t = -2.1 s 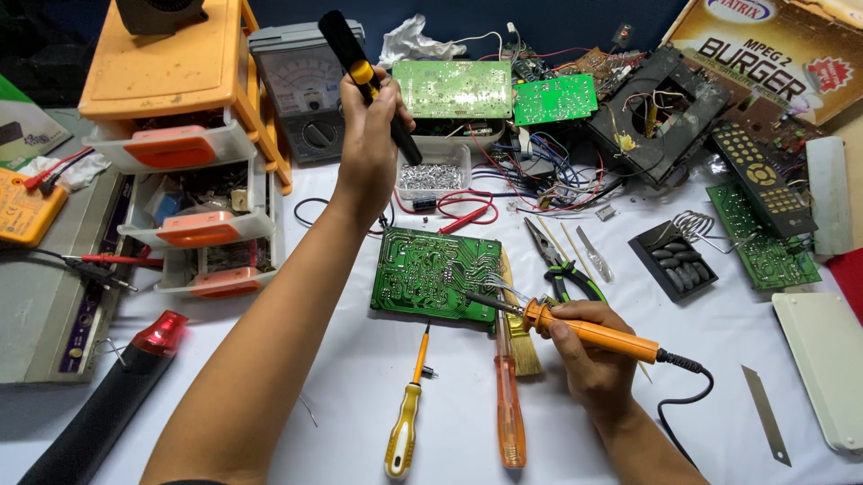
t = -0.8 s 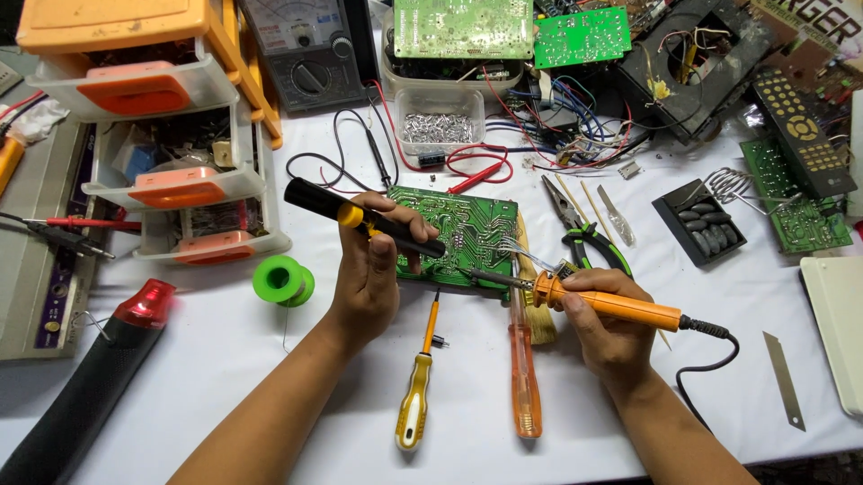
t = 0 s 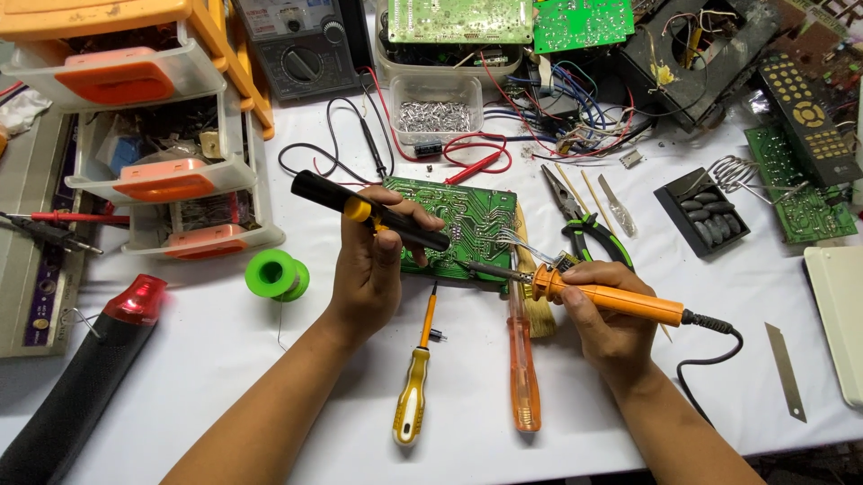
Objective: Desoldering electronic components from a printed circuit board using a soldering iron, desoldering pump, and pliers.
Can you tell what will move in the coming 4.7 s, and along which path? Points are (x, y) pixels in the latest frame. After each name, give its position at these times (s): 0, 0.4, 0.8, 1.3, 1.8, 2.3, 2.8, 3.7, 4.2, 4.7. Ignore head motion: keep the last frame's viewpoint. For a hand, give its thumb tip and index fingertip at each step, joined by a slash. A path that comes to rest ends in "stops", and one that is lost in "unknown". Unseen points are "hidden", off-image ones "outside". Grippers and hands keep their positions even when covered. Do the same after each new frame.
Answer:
black and yellow desoldering pump: (374, 214) (377, 217) (384, 219) (392, 223) (352, 171) outside outside (299, 248) (311, 242) (322, 234)
orange soldering iron: (591, 294) (591, 293) (591, 294) (590, 292) (607, 293) (617, 297) (621, 298) outside outside outside
left hand: (381, 237)/(400, 206) (387, 241)/(405, 209) (393, 243)/(411, 213) (402, 244)/(418, 218) (360, 184)/(343, 126) outside/(397, 5) outside (339, 263)/(318, 226) (342, 261)/(325, 234) (350, 247)/(338, 227)
right hand: (575, 288)/(575, 282) (576, 288)/(575, 283) (576, 289)/(576, 282) (575, 288)/(575, 282) (586, 286)/(585, 279) (590, 287)/(589, 277) (590, 288)/(587, 277) outside outside outside/(860, 200)

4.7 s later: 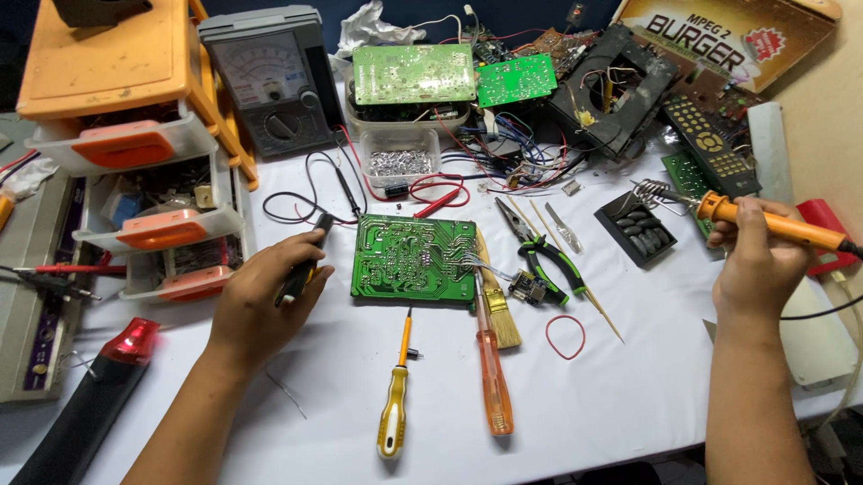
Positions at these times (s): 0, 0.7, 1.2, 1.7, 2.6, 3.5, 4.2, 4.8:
black and yellow desoldering pump: (303, 263) (328, 265) (329, 271) (333, 255) stops
green circuit board with attached wires: (415, 260) (415, 260) (412, 258) (431, 181) (395, 249) (395, 238) stops
left hand: (329, 274)/(318, 256) (308, 289)/(336, 268) (315, 289)/(342, 264) (356, 263)/(365, 242) (401, 272)/(398, 260) (396, 275)/(401, 267) (392, 268)/(393, 264) (390, 264)/(392, 265)
right hand: (749, 201)/(744, 206) (535, 301)/(550, 247) (446, 309)/(425, 212) (452, 268)/(474, 154) (428, 319)/(414, 227) (407, 320)/(434, 214) (405, 319)/(443, 213) (406, 320)/(437, 218)

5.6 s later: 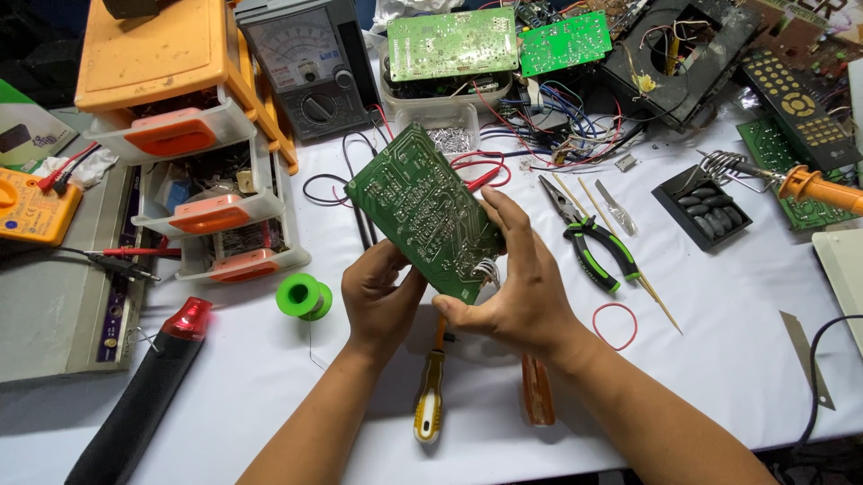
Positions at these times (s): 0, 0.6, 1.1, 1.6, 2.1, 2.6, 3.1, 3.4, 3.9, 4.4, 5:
green circuit board with attached wires: (426, 214) (423, 251) (423, 259) (395, 223) (405, 229) (408, 231) (411, 233) (412, 233) (410, 234) (394, 227) (408, 221)
green and black needle-nose pliers: (583, 226) (583, 226) (583, 226) (579, 226) (583, 223) (549, 241) (514, 248) (513, 252) (510, 255) (504, 284) (511, 247)
left hand: (425, 254)/(429, 247) (345, 248)/(407, 241) (393, 265)/(414, 249) (373, 241)/(378, 217) (387, 241)/(393, 231) (391, 247)/(403, 228) (400, 253)/(408, 230) (403, 255)/(409, 231) (402, 253)/(409, 234) (391, 240)/(402, 226) (407, 256)/(395, 205)
right hand: (437, 300)/(487, 185) (461, 310)/(470, 218) (466, 311)/(452, 226) (579, 239)/(593, 205) (586, 243)/(589, 208) (565, 261)/(544, 221) (542, 253)/(517, 241) (535, 257)/(515, 245) (522, 260)/(510, 250) (511, 286)/(506, 278) (521, 251)/(511, 242)

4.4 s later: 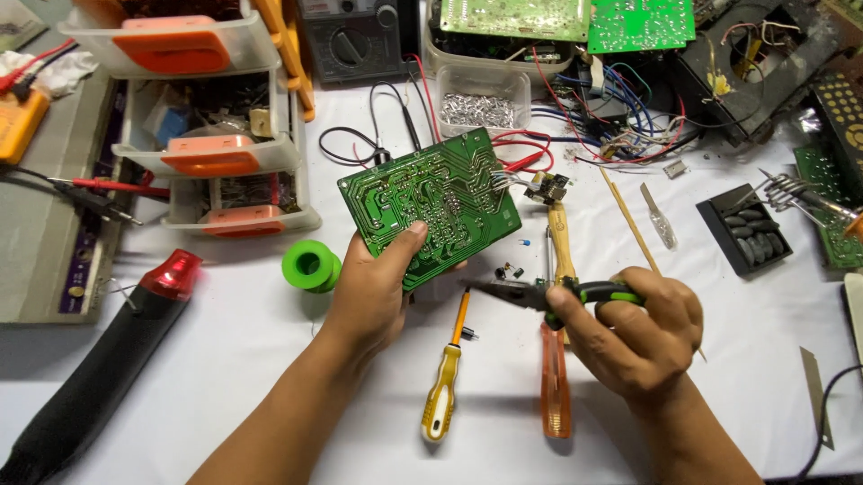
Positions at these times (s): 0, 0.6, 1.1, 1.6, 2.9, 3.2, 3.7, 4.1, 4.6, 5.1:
green circuit board with attached wires: (430, 209) (458, 207) (469, 216) (466, 215) (436, 205) (432, 205) (438, 208) (435, 207) (450, 208) (464, 215)
green and black needle-nose pliers: (553, 295) (561, 253) (555, 258) (547, 260) (573, 252) (561, 258) (559, 259) (561, 257) (561, 262) (552, 263)
left hand: (426, 224)/(438, 209) (452, 250)/(444, 186) (461, 259)/(456, 193) (457, 258)/(452, 194) (432, 239)/(421, 214) (428, 245)/(418, 220) (436, 254)/(429, 228) (438, 245)/(422, 218) (443, 248)/(439, 212) (449, 258)/(447, 191)
right hand: (560, 298)/(558, 289) (572, 258)/(565, 247) (567, 267)/(559, 250) (567, 266)/(548, 250) (577, 256)/(575, 239) (572, 263)/(564, 247) (573, 266)/(562, 248) (577, 263)/(569, 249) (576, 265)/(563, 255) (574, 269)/(556, 261)

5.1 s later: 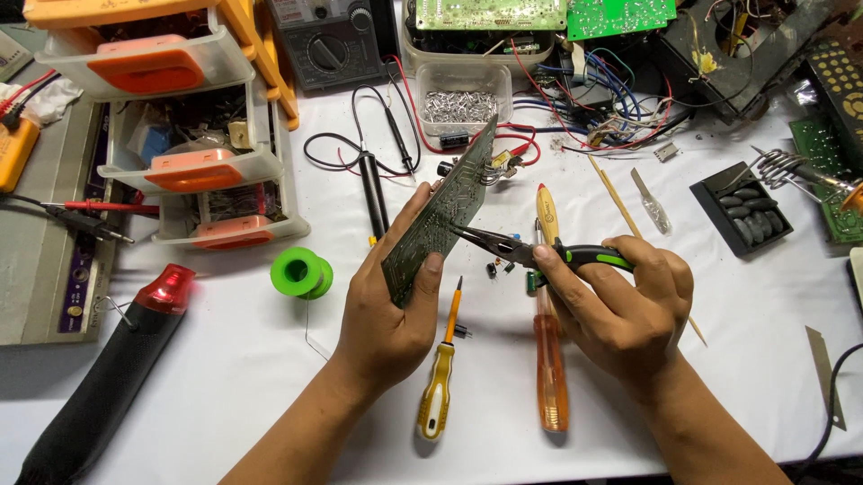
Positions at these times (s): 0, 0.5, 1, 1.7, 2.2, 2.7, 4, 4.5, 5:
green circuit board with attached wires: (438, 214) (440, 215) (423, 209) (416, 204) (413, 216) (417, 218) (407, 208) stops
green and black needle-nose pliers: (537, 256) (533, 259) (535, 269) (564, 230) (514, 306) (515, 305) (509, 295) (525, 247) (520, 253)
left hand: (426, 258)/(420, 191) (430, 256)/(424, 189) (423, 241)/(412, 202) (403, 237)/(409, 222) (385, 236)/(390, 217) (391, 242)/(396, 229) (388, 225)/(393, 212) (392, 224)/(403, 210) (394, 230)/(406, 213)
right hand: (558, 262)/(538, 254) (550, 266)/(535, 257) (555, 272)/(536, 265) (584, 267)/(566, 235) (546, 323)/(515, 303) (546, 319)/(510, 312) (524, 323)/(499, 292) (550, 269)/(529, 238) (531, 272)/(516, 246)

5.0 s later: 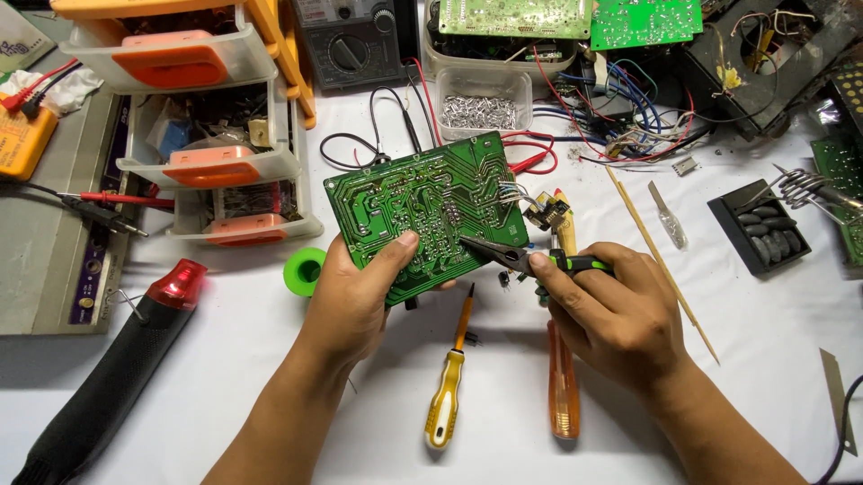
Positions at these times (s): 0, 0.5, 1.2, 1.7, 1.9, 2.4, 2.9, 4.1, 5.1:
green circuit board with attached wires: (426, 216) (438, 223) (423, 203) (430, 209) (430, 210) (437, 211) (475, 225) (431, 209) (443, 217)
green and black needle-nose pliers: (539, 263) (546, 269) (556, 267) (550, 259) (548, 260) (537, 261) (544, 272) (554, 259) (567, 264)
left hand: (414, 234)/(426, 218) (420, 236)/(432, 235) (409, 218)/(408, 203) (409, 229)/(408, 216) (422, 236)/(422, 223) (430, 239)/(431, 232) (463, 264)/(473, 201) (415, 231)/(411, 213) (419, 242)/(415, 210)
right hand: (549, 282)/(536, 255) (557, 281)/(543, 266) (565, 279)/(548, 268) (565, 272)/(545, 257) (563, 276)/(542, 261) (551, 281)/(530, 263) (554, 285)/(529, 270) (566, 276)/(546, 264) (575, 279)/(562, 264)

